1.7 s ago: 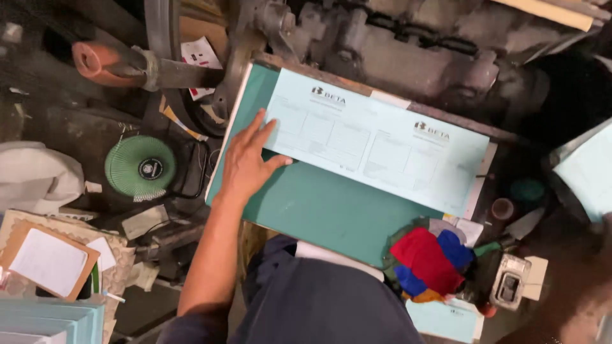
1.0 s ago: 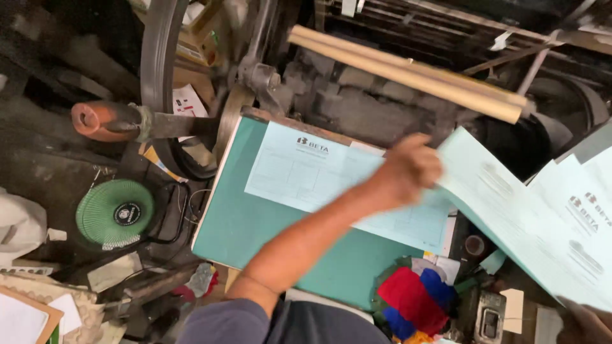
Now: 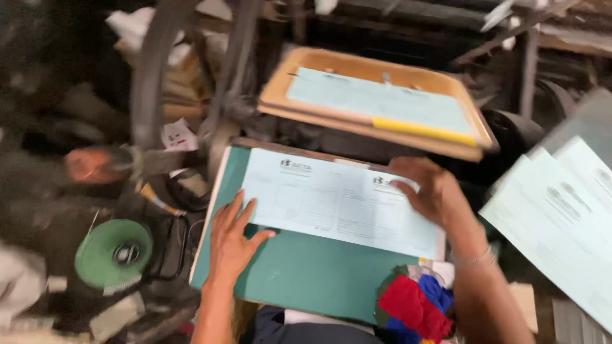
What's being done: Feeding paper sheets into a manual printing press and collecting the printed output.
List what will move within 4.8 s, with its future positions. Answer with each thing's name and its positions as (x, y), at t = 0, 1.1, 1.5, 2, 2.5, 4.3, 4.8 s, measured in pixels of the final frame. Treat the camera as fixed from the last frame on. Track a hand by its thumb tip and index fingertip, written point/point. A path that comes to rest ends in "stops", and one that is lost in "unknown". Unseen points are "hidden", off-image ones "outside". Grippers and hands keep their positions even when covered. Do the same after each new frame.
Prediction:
light blue printed sheet: (341, 201) (345, 222) (345, 222) hidden hidden hidden hidden
light blue printed sheet: (381, 103) (381, 103) (359, 167) (342, 208) (346, 214) hidden hidden
light blue printed sheet: (555, 234) (497, 228) (404, 135) (337, 208) stops
light blue printed sheet: hidden (574, 228) (574, 228) (574, 228) (586, 258) hidden hidden
light blue printed sheet: hidden hidden hidden hidden hidden (552, 218) (603, 256)
left hand: (271, 235)/(252, 202) (354, 163)/(355, 138) (275, 177)/(288, 167) (276, 243)/(250, 198) (288, 226)/(267, 184) unknown
right hand: (397, 185)/(396, 168) (549, 309)/(550, 301) (465, 162)/(457, 156) (417, 177)/(416, 156) (539, 272)/(555, 260) (469, 228)/(492, 205) (533, 281)/(542, 265)

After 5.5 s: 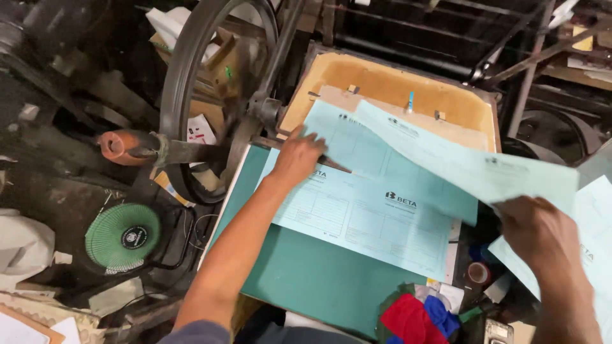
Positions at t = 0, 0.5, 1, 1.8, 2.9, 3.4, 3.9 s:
light blue printed sheet: (387, 161) (351, 212) (344, 214) (340, 223) hidden hidden hidden
light blue printed sheet: (464, 161) (396, 124) (391, 126) (384, 128) (352, 202) (337, 205) (337, 205)
light blue printed sheet: hidden (569, 257) outside (492, 221) hidden hidden (382, 123)
light blue printed sheet: hidden hidden hidden (575, 255) (534, 234) (544, 244) (487, 201)
left hand: (311, 153)/(322, 149) (281, 237)/(270, 197) (281, 227)/(269, 189) (354, 162)/(363, 137) (284, 218)/(264, 184) (519, 286)/(551, 283) (349, 153)/(347, 112)
right hand: (509, 210)/(503, 205) (430, 160)/(426, 146) (546, 309)/(550, 295) (567, 307)/(560, 303) (492, 253)/(534, 245) (527, 299)/(530, 292) (576, 267)/(572, 261)

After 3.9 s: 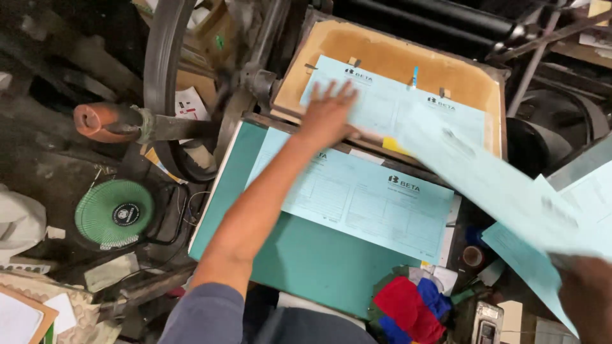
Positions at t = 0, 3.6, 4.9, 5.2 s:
light blue printed sheet: (497, 186) (351, 204) hidden hidden
light blue printed sheet: hidden hidden (347, 184) (361, 189)
light blue printed sheet: hidden hidden (603, 245) outside
left hand: (359, 136)/(358, 93) outside (297, 211)/(273, 162) (354, 206)/(347, 163)
right hand: (587, 254)/(583, 248) (561, 308)/(559, 298) (457, 202)/(475, 178) (550, 281)/(561, 265)

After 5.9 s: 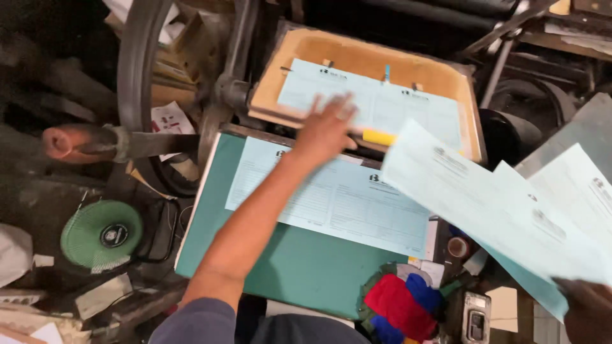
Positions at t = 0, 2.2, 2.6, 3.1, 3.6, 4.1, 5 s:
light blue printed sheet: (371, 105) (314, 159) (314, 159) hidden hidden hidden hidden
light blue printed sheet: hidden (363, 91) (310, 193) (319, 189) (321, 203) (321, 203) hidden
light blue printed sheet: (555, 215) hidden (353, 88) (355, 91) (358, 96) (360, 102) (323, 175)
light blue printed sheet: hidden hidden (455, 210) (490, 202) (524, 281) (446, 178) hidden
light blue printed sheet: hidden hidden hidden (548, 195) (548, 195) (548, 195) (530, 214)
left hand: (356, 146)/(355, 117) (323, 134)/(318, 94) (234, 196)/(244, 177) (253, 218)/(231, 179) (438, 270)/(470, 261) (300, 129)/(306, 108) (260, 210)/(242, 164)

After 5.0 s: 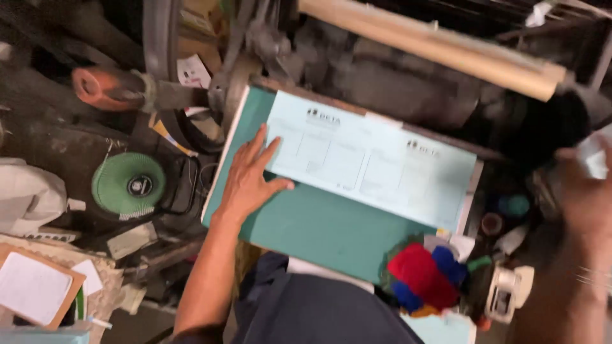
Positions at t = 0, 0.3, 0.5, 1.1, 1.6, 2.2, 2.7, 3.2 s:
light blue printed sheet: (368, 161) (386, 169) (375, 207) (375, 207) hidden hidden hidden hidden
light blue printed sheet: hidden hidden hidden (421, 82) (364, 186) (359, 179) (362, 184) (368, 179)
light blue printed sheet: (597, 223) (588, 226) (587, 234) (490, 189) (411, 72) hidden hidden (437, 120)
left hand: (292, 189)/(277, 139) (305, 166)/(291, 117) (406, 198)/(420, 155) (365, 107)/(364, 62) (268, 191)/(281, 180) (285, 203)/(266, 159) (298, 195)/(278, 150) (375, 129)/(373, 78)
right hand: (568, 171)/(577, 164) (577, 281)/(588, 302) (570, 271)/(571, 270) (541, 271)/(550, 257) (489, 106)/(488, 100) (393, 298)/(397, 288) (391, 293)/(399, 289) (393, 292)/(404, 288)

